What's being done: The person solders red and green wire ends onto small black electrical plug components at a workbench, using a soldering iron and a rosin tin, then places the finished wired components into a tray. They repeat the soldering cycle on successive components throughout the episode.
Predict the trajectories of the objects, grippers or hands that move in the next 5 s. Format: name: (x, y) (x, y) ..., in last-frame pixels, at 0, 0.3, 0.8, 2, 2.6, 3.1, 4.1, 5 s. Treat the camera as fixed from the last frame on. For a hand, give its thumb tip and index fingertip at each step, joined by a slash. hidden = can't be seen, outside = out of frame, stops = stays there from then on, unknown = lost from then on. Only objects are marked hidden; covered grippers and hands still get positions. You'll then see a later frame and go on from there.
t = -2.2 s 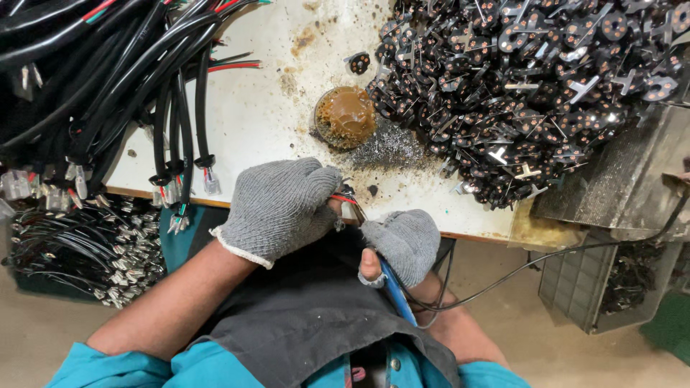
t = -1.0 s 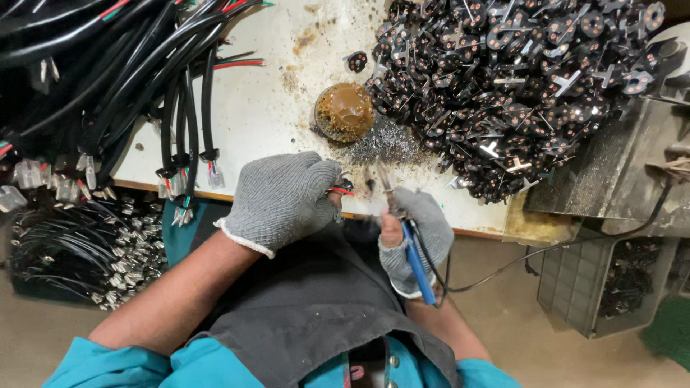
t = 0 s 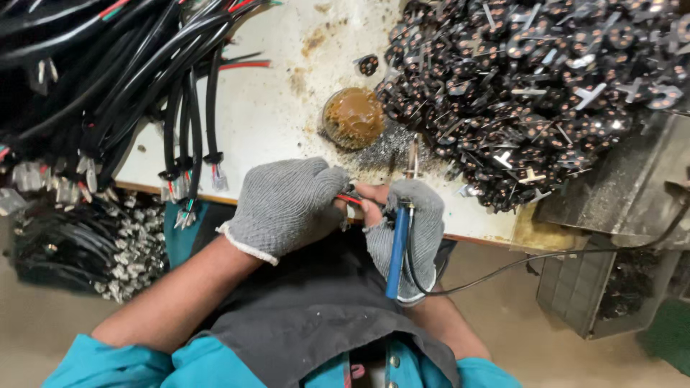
blue-handled soldering iron: (403, 220) (406, 217) (407, 218) (439, 218) (421, 217) (407, 225) (381, 226) (387, 263)
black cable with red and green wires and round plug: (346, 198) (345, 200) (345, 204) (291, 150) (301, 127) (313, 206) (336, 196) (340, 194)
left hand: (340, 203)/(334, 192) (340, 207)/(330, 194) (336, 216)/(333, 203) (318, 160)/(305, 161) (325, 136)/(309, 133) (322, 223)/(315, 217) (324, 211)/(321, 201) (331, 205)/(326, 191)
right hand: (359, 205)/(380, 190) (354, 206)/(367, 193) (348, 200)/(352, 202) (384, 199)/(429, 194) (370, 191)/(410, 189) (350, 214)/(373, 188) (346, 208)/(355, 193) (362, 247)/(364, 230)

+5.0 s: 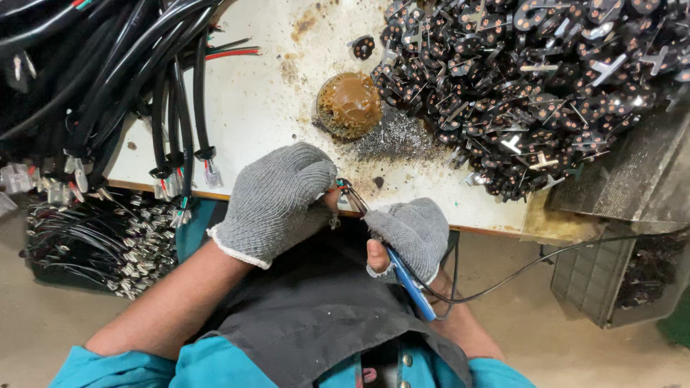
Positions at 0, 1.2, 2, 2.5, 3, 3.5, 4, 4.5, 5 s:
blue-handled soldering iron: (392, 257) (394, 258) (384, 264) (397, 257) (411, 208) (421, 212) (396, 213) (412, 209) (388, 209)
black cable with red and green wires and round plug: (341, 186) (340, 186) (341, 185) (341, 185) (340, 185) (342, 184) (344, 187) (344, 183) (292, 199)
left hand: (332, 198)/(326, 184) (335, 190)/(326, 181) (339, 191)/(328, 182) (337, 191)/(327, 182) (336, 189)/(325, 184) (334, 187)/(325, 185) (336, 189)/(325, 184) (335, 187)/(323, 183) (282, 227)/(277, 189)
right hand: (365, 240)/(368, 222) (368, 241)/(370, 222) (361, 241)/(357, 231) (366, 236)/(376, 220) (372, 189)/(385, 178) (367, 190)/(408, 184) (358, 190)/(394, 186) (361, 191)/(396, 187) (351, 190)/(359, 181)

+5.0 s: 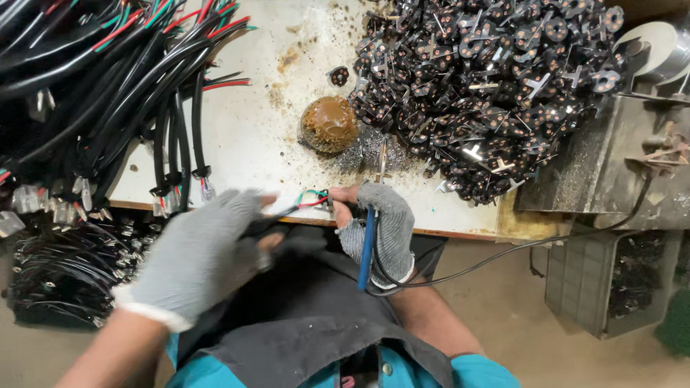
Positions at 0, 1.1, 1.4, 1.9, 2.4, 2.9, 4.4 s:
blue-handled soldering iron: (372, 218) (388, 209) (386, 210) (378, 214) (371, 208) (372, 203) (422, 168)
black cable with red and green wires and round plug: (282, 213) outside hidden hidden hidden hidden hidden
left hand: (274, 239)/(268, 204) (285, 55)/outside outside outside outside outside outside
right hand: (337, 203)/(344, 193) (351, 194)/(351, 188) (349, 194)/(361, 187) (348, 194)/(368, 188) (343, 193)/(345, 192) (344, 190)/(344, 188) (376, 153)/(389, 135)

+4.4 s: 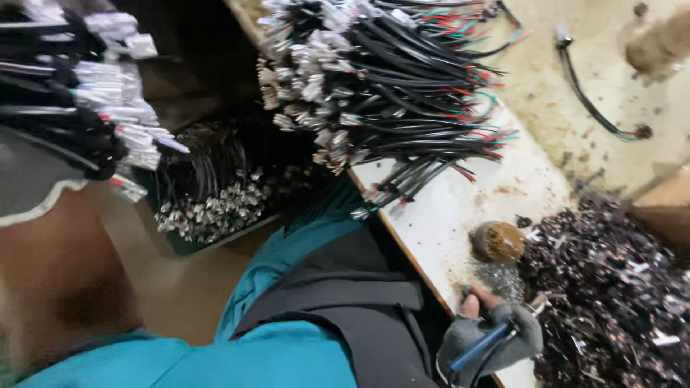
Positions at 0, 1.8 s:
bundle of black cables with plugs: (49, 92) (174, 161)
left hand: (54, 43)/(9, 13) (215, 118)/(193, 99)

